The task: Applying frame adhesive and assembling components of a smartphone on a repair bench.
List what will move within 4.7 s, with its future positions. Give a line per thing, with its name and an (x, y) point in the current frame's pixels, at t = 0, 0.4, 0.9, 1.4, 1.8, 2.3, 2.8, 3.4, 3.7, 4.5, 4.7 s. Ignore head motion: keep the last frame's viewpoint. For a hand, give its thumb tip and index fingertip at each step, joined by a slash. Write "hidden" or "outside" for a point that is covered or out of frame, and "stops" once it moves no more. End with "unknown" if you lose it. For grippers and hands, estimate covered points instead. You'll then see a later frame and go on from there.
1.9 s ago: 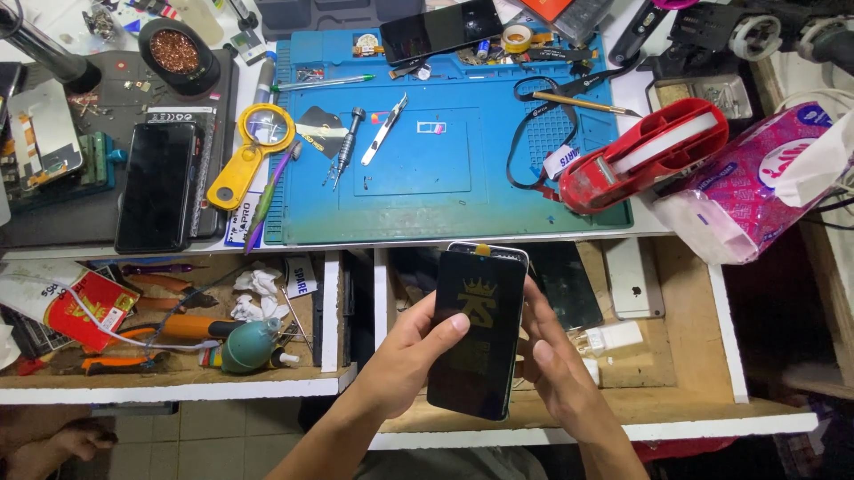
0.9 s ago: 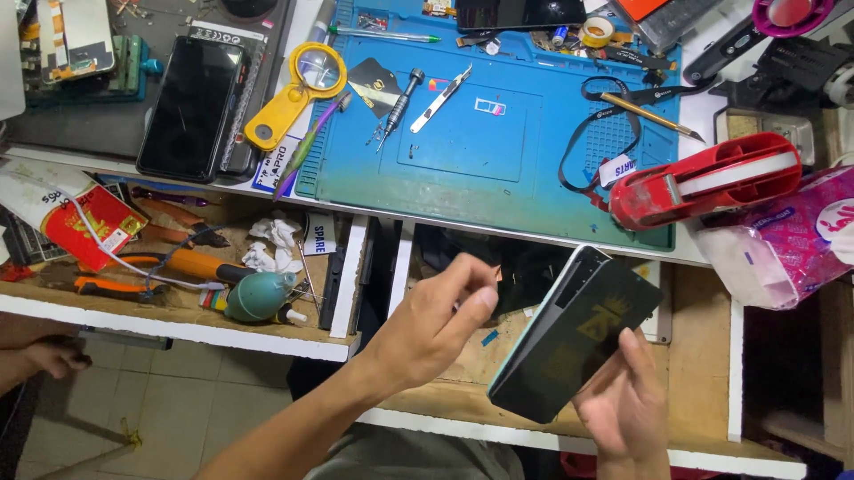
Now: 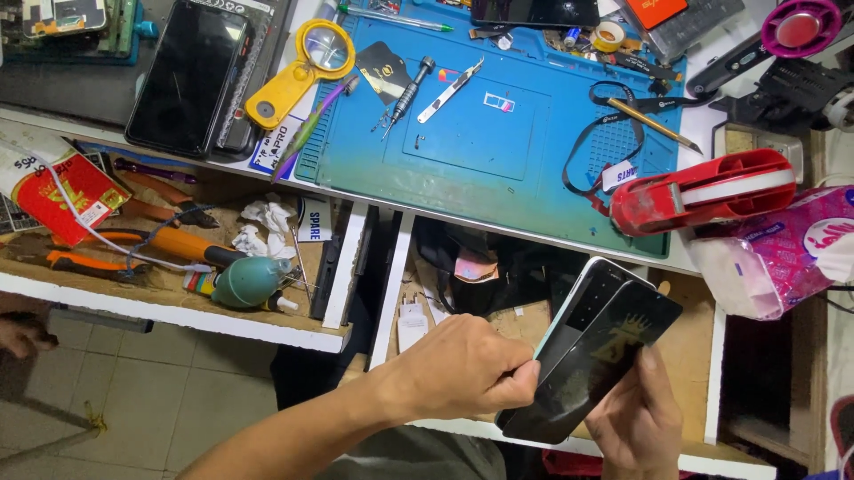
mint-edged phone with gold crown logo on screen: (590, 351) (598, 348) (587, 351) (556, 373) (592, 347) (612, 335) (544, 315) (548, 334) (555, 337) (558, 337) (562, 339)
left hand: (524, 365)/(481, 382) (526, 379)/(483, 389) (518, 383)/(472, 386) (534, 294)/(499, 321) (534, 311)/(499, 334) (536, 358)/(521, 359) (552, 380)/(502, 254) (514, 329)/(524, 280) (519, 338)/(528, 279) (519, 347)/(528, 288) (518, 350)/(532, 295)
right hand: (646, 349)/(623, 309) (656, 346)/(633, 305) (638, 347)/(618, 307) (603, 360)/(572, 326) (648, 340)/(623, 304) (665, 332)/(645, 287) (570, 318)/(556, 279) (586, 329)/(574, 280) (596, 336)/(590, 283) (591, 346)/(631, 275) (594, 347)/(644, 278)

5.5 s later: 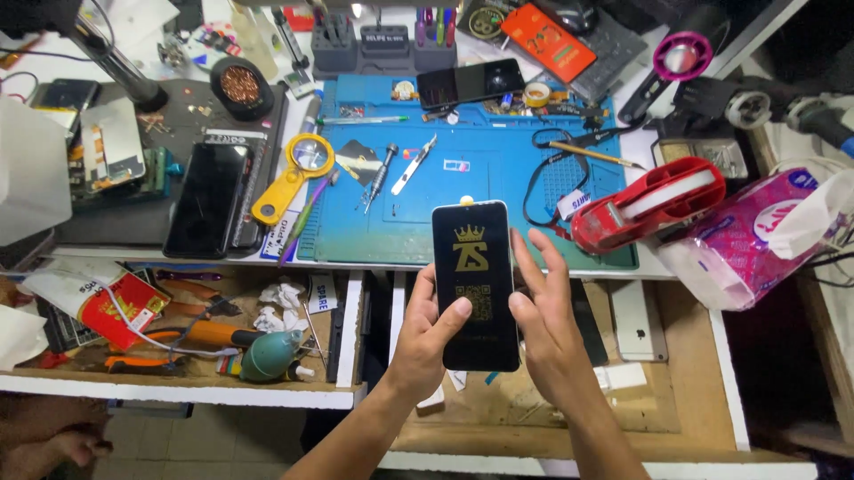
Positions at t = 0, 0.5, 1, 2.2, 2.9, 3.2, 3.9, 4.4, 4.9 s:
mint-edged phone with gold crown logo on screen: (475, 285) (504, 272) (514, 279) (559, 289) (551, 298) (551, 307) (534, 323) (515, 338) (505, 355)
left hand: (465, 301)/(462, 261) (487, 295)/(452, 213) (502, 301)/(465, 218) (504, 357)/(528, 338) (494, 365)/(506, 362) (499, 362)/(495, 376) (494, 335)/(512, 304) (482, 333)/(514, 295) (474, 331)/(486, 254)
right hand: (515, 298)/(529, 235) (529, 328)/(560, 257) (541, 336)/(569, 260) (576, 281)/(567, 253) (567, 292)/(567, 258) (562, 301)/(561, 269) (548, 313)/(547, 280) (523, 325)/(524, 280) (512, 341)/(508, 294)

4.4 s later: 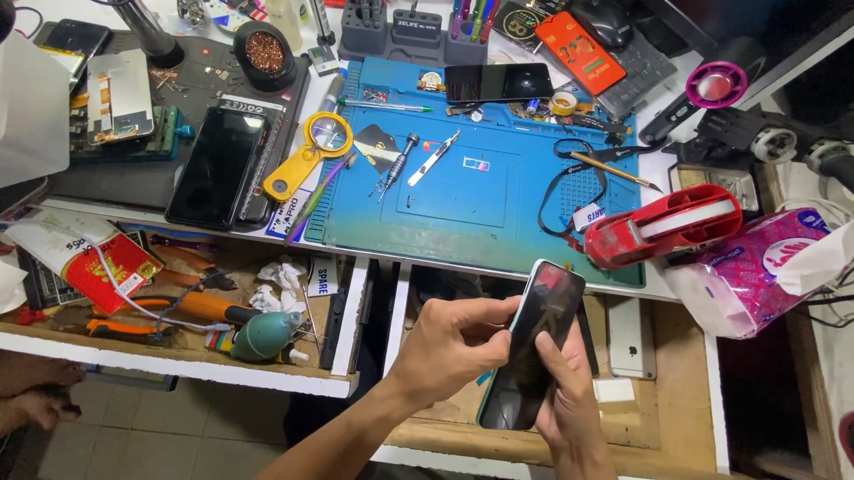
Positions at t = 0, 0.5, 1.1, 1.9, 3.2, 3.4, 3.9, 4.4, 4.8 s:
mint-edged phone with gold crown logo on screen: (531, 347) (520, 363) (516, 373) (477, 460) (592, 283) (580, 299) (568, 322) (548, 354) (514, 383)
left hand: (502, 339)/(537, 303) (494, 336)/(512, 259) (495, 313)/(515, 283) (425, 414)/(438, 400) (511, 326)/(506, 264) (505, 340)/(512, 307) (486, 358)/(497, 347) (477, 408)/(488, 383) (477, 394)/(489, 363)
right hand: (539, 334)/(540, 289) (528, 349)/(523, 301) (519, 355)/(512, 309) (481, 466)/(475, 402) (641, 270)/(618, 245) (620, 277)/(623, 258) (602, 298)/(613, 275) (564, 325)/(584, 288) (524, 350)/(540, 305)

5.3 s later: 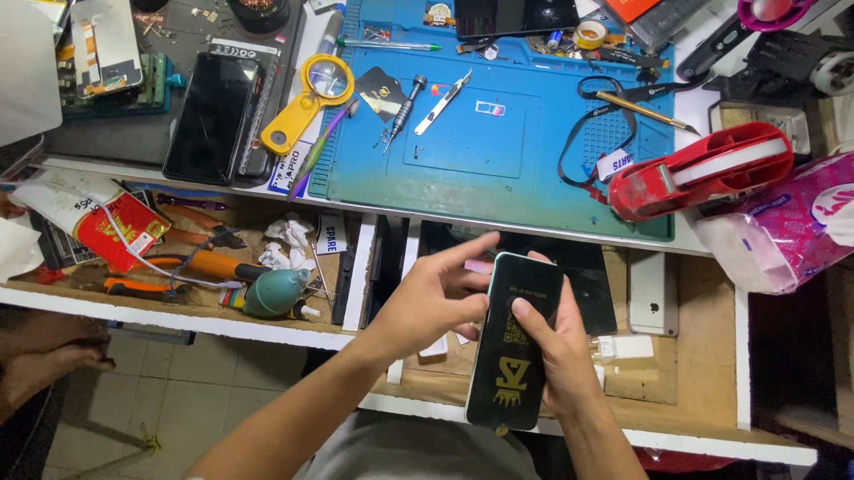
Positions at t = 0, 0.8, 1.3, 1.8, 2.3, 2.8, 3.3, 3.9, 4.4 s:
mint-edged phone with gold crown logo on screen: (514, 341) (526, 343) (542, 358) (532, 393) (526, 332) (519, 250) (530, 245) (531, 240) (561, 28)
left hand: (496, 299)/(501, 233) (495, 264)/(508, 256) (474, 292)/(491, 276) (458, 393)/(554, 289) (456, 367)/(528, 227) (473, 308)/(493, 214) (505, 312)/(515, 220) (519, 311)/(522, 215) (536, 107)/(531, 29)
right hand: (519, 300)/(532, 256) (522, 304)/(530, 250) (520, 318)/(498, 257) (482, 359)/(474, 255) (550, 205)/(457, 246) (618, 268)/(527, 205) (517, 280)/(521, 218) (520, 269)/(525, 210) (557, 80)/(553, 48)

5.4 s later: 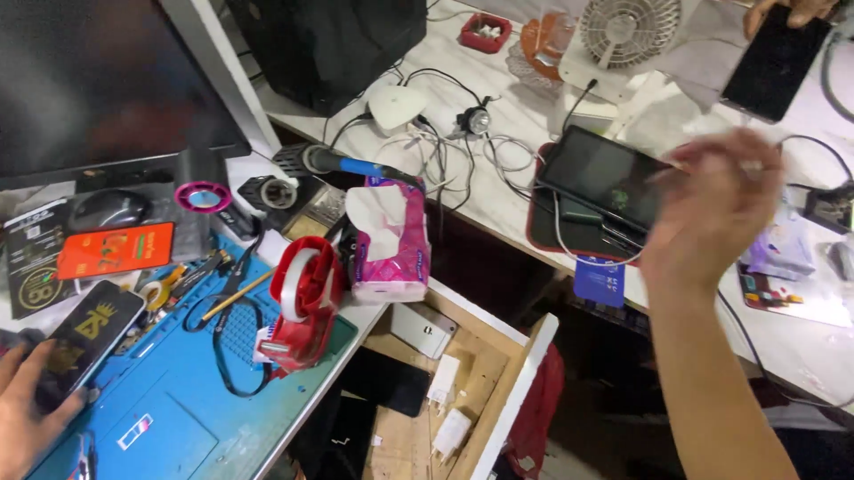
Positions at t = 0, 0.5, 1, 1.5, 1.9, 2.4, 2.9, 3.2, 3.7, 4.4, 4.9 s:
mint-edged phone with gold crown logo on screen: (83, 341) (160, 298) (77, 353) stops
silver-edged phone with plain black screen: (777, 64) (564, 256) (326, 471) outside outside outside outside outside outside outside outside
left hand: (87, 391)/(55, 340) (141, 353)/(102, 312) outside outside outside outside outside outside outside outside outside
right hand: (696, 182)/(714, 151) (353, 297)/(310, 269) unknown

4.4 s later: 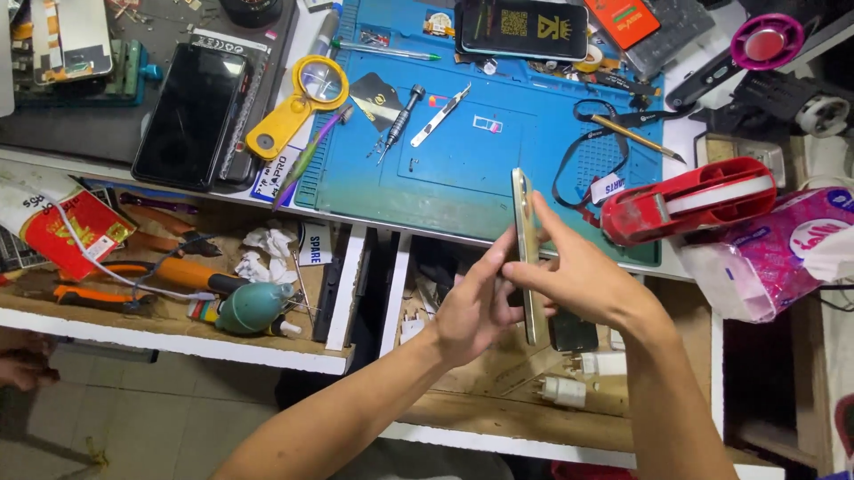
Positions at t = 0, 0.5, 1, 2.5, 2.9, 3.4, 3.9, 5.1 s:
silver-edged phone with plain black screen: (526, 256) (536, 275) (557, 277) (569, 275) (567, 282) (536, 262) (533, 254) (532, 307)
left hand: (506, 252)/(522, 219) (524, 262)/(524, 214) (549, 268)/(537, 206) (563, 270)/(558, 212) (553, 279)/(550, 199) (520, 262)/(545, 152) (520, 254)/(557, 140) (538, 346)/(571, 210)
right hand: (488, 274)/(534, 201) (515, 295)/(546, 210) (535, 289)/(536, 210) (558, 286)/(543, 230) (547, 300)/(535, 231) (515, 277)/(522, 191) (515, 276)/(518, 208) (488, 352)/(518, 264)

